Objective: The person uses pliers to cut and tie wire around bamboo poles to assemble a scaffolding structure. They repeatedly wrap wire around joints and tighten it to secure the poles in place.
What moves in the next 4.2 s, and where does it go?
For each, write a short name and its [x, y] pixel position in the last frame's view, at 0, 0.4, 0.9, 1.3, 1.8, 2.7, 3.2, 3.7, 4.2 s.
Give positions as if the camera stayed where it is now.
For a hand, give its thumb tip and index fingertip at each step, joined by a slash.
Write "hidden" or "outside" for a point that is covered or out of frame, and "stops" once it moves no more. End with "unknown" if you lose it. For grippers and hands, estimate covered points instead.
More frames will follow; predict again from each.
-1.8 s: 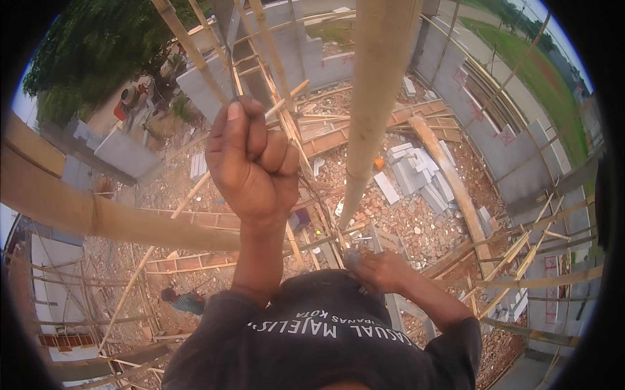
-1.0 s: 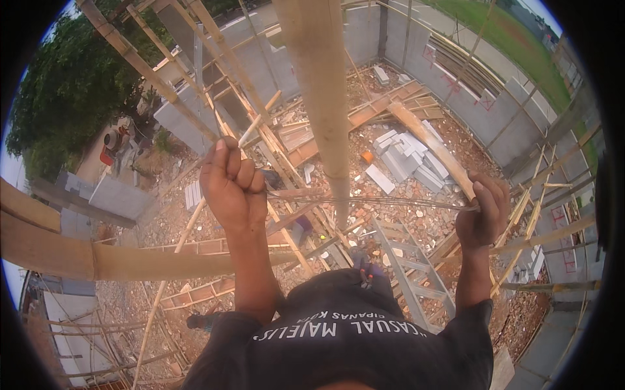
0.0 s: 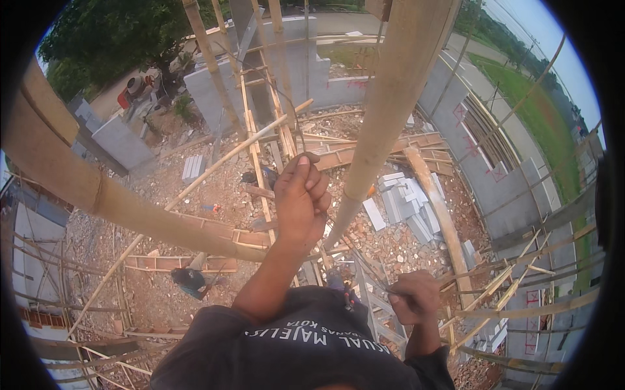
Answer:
twisted dark tie wire: [327, 216] [322, 187] [320, 190] [332, 221] [311, 213] [314, 236] [321, 226] [302, 237] [302, 230]
left hand: [303, 158]/[317, 158] [303, 153]/[315, 159] [304, 155]/[316, 159] [310, 167]/[323, 174] [291, 164]/[302, 167] [296, 196]/[306, 194] [306, 188]/[314, 195] [280, 182]/[289, 187] [274, 178]/[281, 179]
right hand: [397, 283]/[395, 281] [358, 282]/[353, 275] [357, 292]/[353, 287] [348, 284]/[344, 275] [337, 296]/[335, 290] [354, 252]/[354, 246] [348, 277]/[343, 268] [342, 297]/[335, 290] [348, 294]/[346, 287]

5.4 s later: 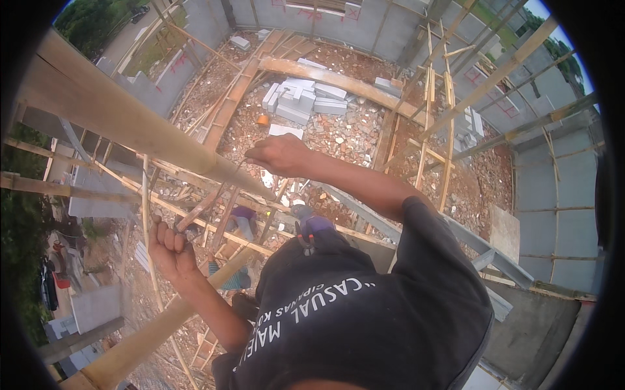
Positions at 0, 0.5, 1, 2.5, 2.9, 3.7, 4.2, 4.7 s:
twisted dark tie wire: [203, 208] [206, 216] [206, 218] [198, 218] [195, 209] [181, 212] [179, 220] [162, 196]
left hand: [150, 222]/[153, 218] [160, 215]/[166, 200] [161, 226]/[165, 219] [168, 203]/[175, 201] [158, 201]/[166, 200] [170, 206]/[176, 205] [168, 203]/[173, 201] [161, 193]/[165, 193]
right hand: [255, 171]/[252, 165] [247, 225]/[259, 226] [259, 201]/[255, 198] [273, 244]/[269, 241] [268, 230]/[271, 221] [250, 153]/[244, 151] [260, 242]/[250, 240] [266, 253]/[270, 249]

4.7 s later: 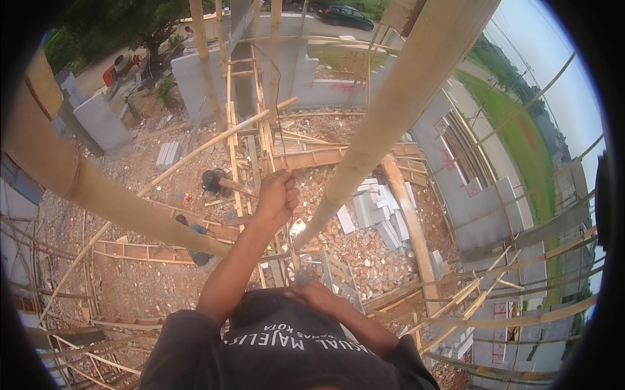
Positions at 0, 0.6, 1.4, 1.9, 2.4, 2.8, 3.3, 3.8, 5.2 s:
twisted dark tie wire: [287, 175] [274, 171] [281, 204] [293, 198] [293, 170] [325, 161] [336, 183] [399, 232] hidden
left hand: [290, 173]/[294, 179] [269, 158]/[276, 162] [276, 202]/[287, 207] [289, 209]/[291, 216] [285, 211]/[286, 215] [278, 219]/[280, 220] [272, 211]/[274, 213] [290, 225]/[294, 232] unknown
right hand: [294, 288]/[296, 288] [296, 268]/[303, 270] [298, 289]/[297, 284] [311, 272]/[314, 267] [309, 264]/[312, 263] [327, 250]/[325, 251] [311, 256]/[308, 255] [415, 235]/[411, 219] unknown

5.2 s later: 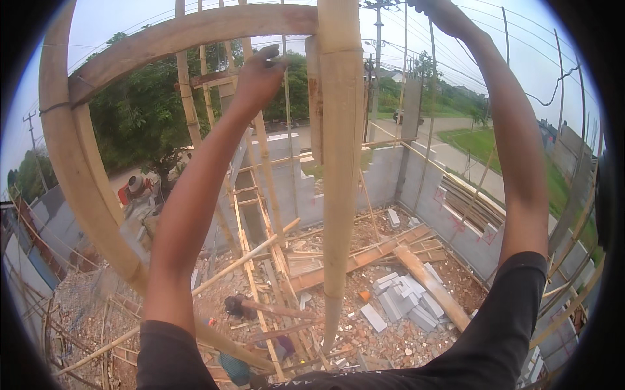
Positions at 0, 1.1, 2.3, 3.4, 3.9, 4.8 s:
twisted dark tie wire: [464, 47] [438, 20] [413, 133] [446, 72] [406, 105] [367, 115]
left hand: [292, 52]/[281, 45] [295, 43]/[294, 48] [352, 25]/[355, 19] [305, 35]/[307, 36] outside outside/[331, 1]
right hand: [428, 6]/outside outside [374, 70]/[370, 66] [406, 35]/[401, 27] [349, 40]/[350, 43] [322, 168]/[321, 155]

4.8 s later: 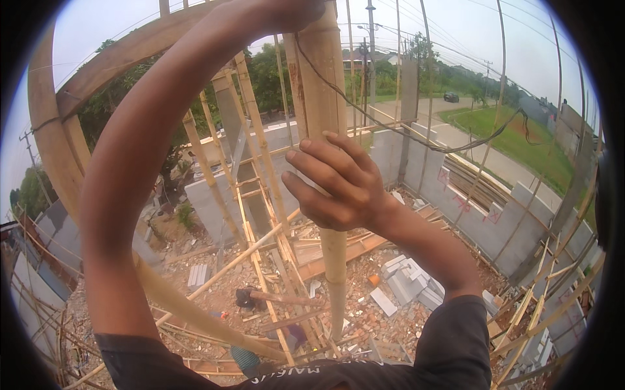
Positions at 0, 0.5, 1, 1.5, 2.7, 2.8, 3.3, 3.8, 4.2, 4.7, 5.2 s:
twisted dark tie wire: [366, 115] [383, 93] [409, 71] [345, 157] [402, 68] [412, 74] [437, 2] outside [471, 5] [490, 45] [441, 97]
left hand: outside/[320, 8] [337, 4]/[344, 7] outside/[336, 2] [337, 5]/[334, 6] outside outside outside outside outside outside [348, 16]/[341, 11]
right hand: [324, 169]/[322, 157] [366, 11]/outside outside outside [351, 7]/[356, 3] [353, 6]/[365, 10] [359, 8]/[364, 6] [354, 3]/outside [365, 3]/outside [362, 1]/outside outside

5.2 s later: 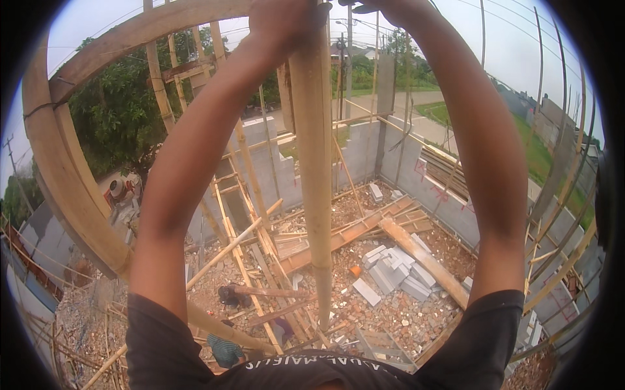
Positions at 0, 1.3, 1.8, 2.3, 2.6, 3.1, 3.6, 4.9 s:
twisted dark tie wire: [407, 78] [414, 97] stops
black pincer pliers: hidden hidden hidden [340, 342] [342, 341] [350, 336] [387, 296] [385, 15]
left hand: outside [304, 238]/[303, 222] [273, 362]/[268, 353] [334, 352]/[329, 349] [337, 349]/[333, 346] [334, 350]/[332, 339] [372, 319]/[385, 293] outside
right hand: outside [482, 105]/[478, 87] [330, 346]/[333, 344] [338, 348]/[344, 343] [340, 346]/[350, 339] [370, 331]/[377, 324] [408, 288]/[409, 267] outside

